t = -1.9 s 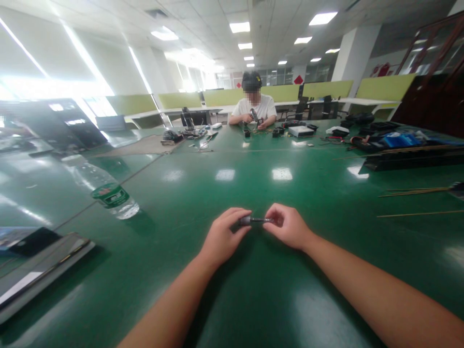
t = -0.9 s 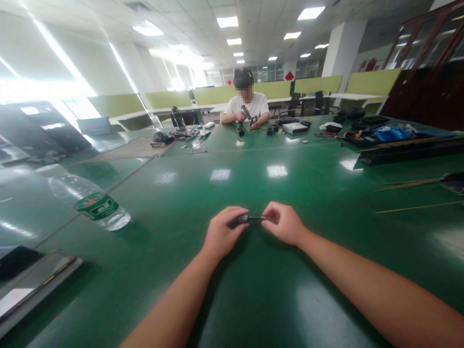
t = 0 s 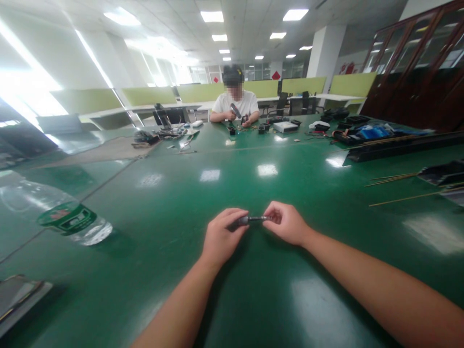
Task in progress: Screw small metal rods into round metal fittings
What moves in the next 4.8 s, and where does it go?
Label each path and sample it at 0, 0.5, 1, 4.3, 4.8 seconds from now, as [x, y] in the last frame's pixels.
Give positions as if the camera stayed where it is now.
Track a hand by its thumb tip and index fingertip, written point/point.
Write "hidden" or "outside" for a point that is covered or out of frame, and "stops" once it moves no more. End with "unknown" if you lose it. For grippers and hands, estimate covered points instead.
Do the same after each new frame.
right hand: [265, 224]/[266, 221] [268, 225]/[269, 222] [275, 216]/[279, 210] [267, 224]/[264, 223] [267, 225]/[264, 224]

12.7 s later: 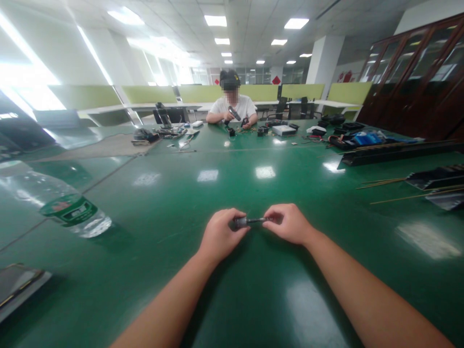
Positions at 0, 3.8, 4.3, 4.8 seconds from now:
round metal fitting with thin rod: [240, 222] hidden hidden [144, 221]

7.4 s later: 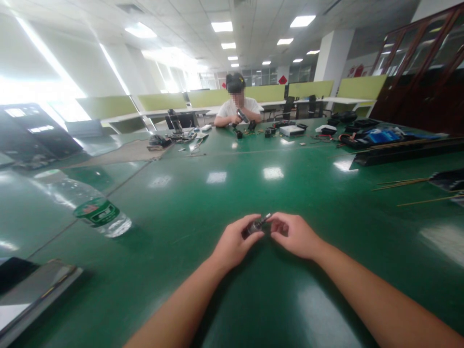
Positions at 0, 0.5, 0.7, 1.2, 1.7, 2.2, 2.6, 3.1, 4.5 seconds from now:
round metal fitting with thin rod: [255, 226] [256, 233] [257, 233] [258, 235] [258, 236] [258, 236] [257, 235] [257, 235] [254, 231]
left hand: [261, 234]/[260, 218] [262, 240]/[260, 230] [264, 241]/[262, 231] [265, 243]/[263, 232] [265, 243]/[264, 234] [265, 243]/[263, 233] [264, 242]/[263, 231] [263, 242]/[263, 231] [260, 238]/[260, 227]
right hand: [275, 235]/[266, 226] [272, 241]/[264, 226] [272, 240]/[264, 229] [273, 239]/[265, 233] [272, 240]/[266, 237] [273, 240]/[268, 237] [273, 240]/[268, 237] [273, 240]/[269, 236] [274, 235]/[273, 233]

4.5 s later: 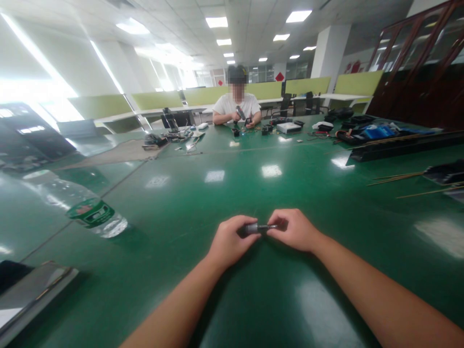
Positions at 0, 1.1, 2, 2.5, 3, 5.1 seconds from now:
round metal fitting with thin rod: [251, 228] [248, 225] [221, 210] [177, 245] [85, 316] [85, 316]
left hand: [257, 235]/[257, 224] [255, 232]/[253, 220] [232, 212]/[224, 206] unknown
right hand: [271, 232]/[270, 230] [273, 227]/[272, 225] [278, 213]/[279, 211] [276, 217]/[276, 214] [272, 224]/[273, 223] [269, 236]/[270, 232]

